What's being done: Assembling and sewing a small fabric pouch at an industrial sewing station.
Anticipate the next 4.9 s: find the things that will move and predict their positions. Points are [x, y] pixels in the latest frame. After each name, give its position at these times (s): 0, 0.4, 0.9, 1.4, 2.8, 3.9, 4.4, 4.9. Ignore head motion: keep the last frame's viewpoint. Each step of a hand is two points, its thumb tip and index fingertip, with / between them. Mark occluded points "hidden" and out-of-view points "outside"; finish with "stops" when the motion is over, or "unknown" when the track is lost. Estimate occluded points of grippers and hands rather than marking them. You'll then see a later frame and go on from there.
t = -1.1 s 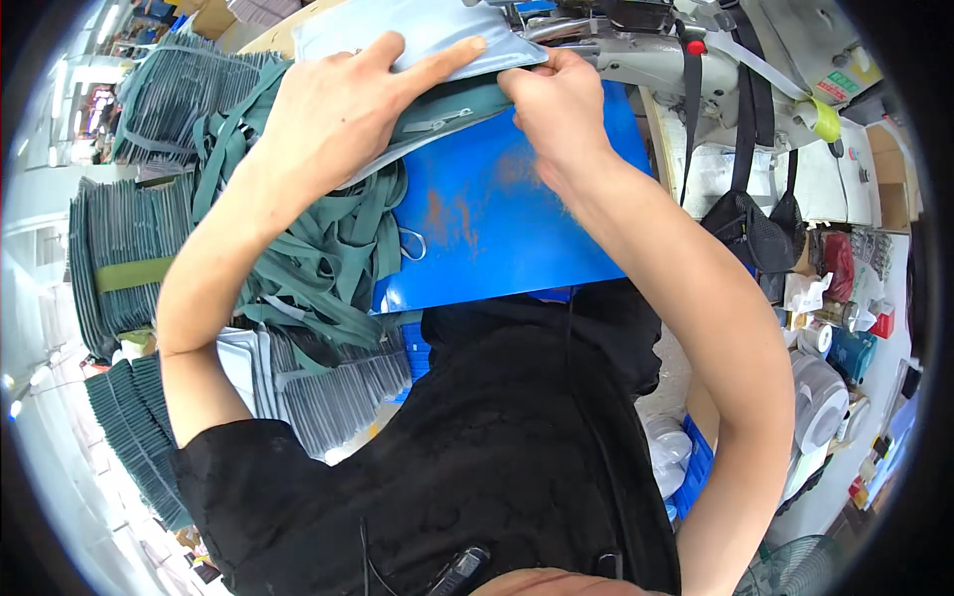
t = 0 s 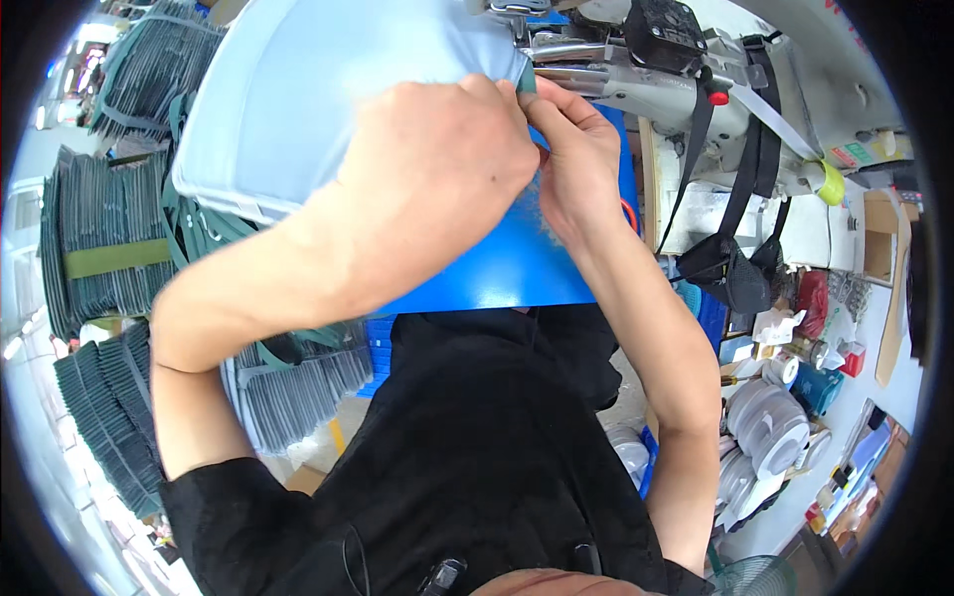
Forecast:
light blue-grey fabric pouch: [340, 112] [384, 143] [441, 129] [378, 91] [361, 83] [427, 173] [434, 180] [429, 158]
left hand: [475, 140]/[499, 89] [518, 132]/[517, 97] [494, 203]/[508, 149] [493, 137]/[520, 125] [450, 76]/[509, 67] [520, 107]/[517, 81] [348, 147]/[340, 127] [341, 121]/[340, 99]
right hand: [524, 94]/[526, 84] [527, 98]/[524, 81] [536, 192]/[530, 162] [522, 130]/[514, 104] [515, 91]/[519, 79] [512, 178]/[523, 137] [523, 184]/[520, 140] [612, 126]/[612, 101]

